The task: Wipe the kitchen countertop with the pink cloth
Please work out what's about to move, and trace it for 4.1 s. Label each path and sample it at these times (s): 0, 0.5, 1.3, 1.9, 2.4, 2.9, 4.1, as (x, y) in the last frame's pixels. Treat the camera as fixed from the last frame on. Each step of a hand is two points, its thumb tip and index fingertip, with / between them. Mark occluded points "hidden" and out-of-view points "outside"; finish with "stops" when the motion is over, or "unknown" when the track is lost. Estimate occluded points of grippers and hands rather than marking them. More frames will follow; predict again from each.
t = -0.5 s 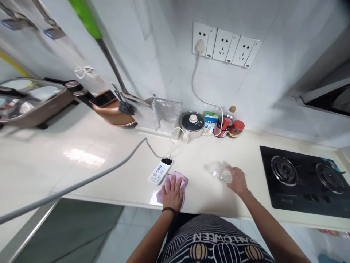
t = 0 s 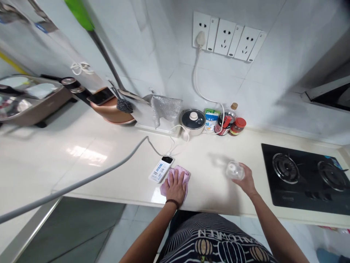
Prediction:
pink cloth: (176, 182) (219, 190) (198, 183) (184, 150) (195, 190) (219, 150) (225, 191)
clear plastic bottle with white cap: (235, 171) (254, 172) stops
left hand: (184, 182)/(182, 173) (226, 204)/(230, 193) (204, 190)/(206, 179) (191, 151)/(187, 144) (199, 196)/(203, 185) (225, 157)/(226, 150) (231, 202)/(235, 192)
right hand: (234, 178)/(239, 165) (249, 187)/(259, 181) (254, 201)/(258, 197) stops

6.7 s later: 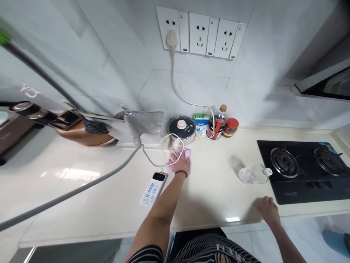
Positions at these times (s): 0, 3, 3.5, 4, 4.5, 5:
pink cloth: (179, 159) (185, 167) (180, 191) (180, 201) (212, 200) (177, 202)
left hand: (188, 158)/(183, 151) (193, 170)/(192, 160) (188, 194)/(187, 182) (190, 204)/(188, 190) (221, 215)/(223, 199) (186, 207)/(187, 193)

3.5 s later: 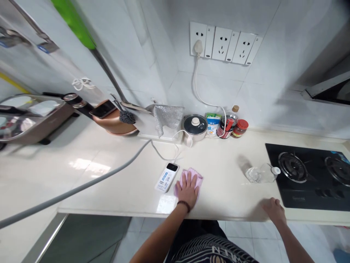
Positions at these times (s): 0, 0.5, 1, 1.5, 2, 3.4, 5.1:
pink cloth: (189, 183) (189, 192) (218, 195) (186, 193) (230, 202) (185, 190) (204, 162)
left hand: (196, 187)/(196, 175) (197, 196)/(196, 183) (227, 209)/(229, 195) (193, 198)/(195, 186) (235, 217)/(240, 206) (189, 192)/(192, 182) (213, 167)/(211, 158)

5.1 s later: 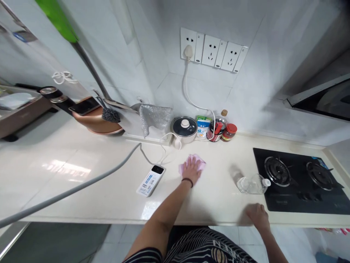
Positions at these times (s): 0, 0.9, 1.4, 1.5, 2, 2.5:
pink cloth: (192, 166) (208, 152) (230, 160) (231, 156) (235, 145) (230, 165)
left hand: (201, 171)/(200, 162) (217, 155)/(215, 148) (237, 168)/(237, 160) (238, 164)/(238, 156) (242, 151)/(241, 144) (238, 173)/(238, 164)

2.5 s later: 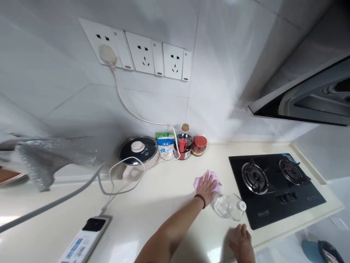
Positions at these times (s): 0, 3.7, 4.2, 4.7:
pink cloth: (208, 183) (185, 171) (231, 232) (165, 187)
clear plastic bottle with white cap: (229, 207) (262, 232) (267, 230) (241, 215)
left hand: (217, 192)/(216, 181) (193, 174)/(191, 165) (241, 250)/(244, 232) (175, 188)/(172, 177)
right hand: (235, 242)/(235, 228) (255, 239)/(266, 222) (259, 235)/(270, 220) (238, 224)/(247, 206)

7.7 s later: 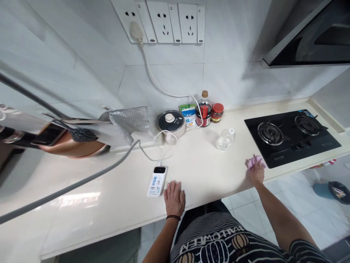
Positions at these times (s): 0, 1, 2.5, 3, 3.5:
pink cloth: (255, 163) (257, 162) (240, 146) (232, 130) (235, 132)
right hand: (253, 166)/(252, 157) (252, 166)/(255, 157) (241, 150)/(237, 144) (231, 136)/(229, 130) (235, 137)/(232, 131)

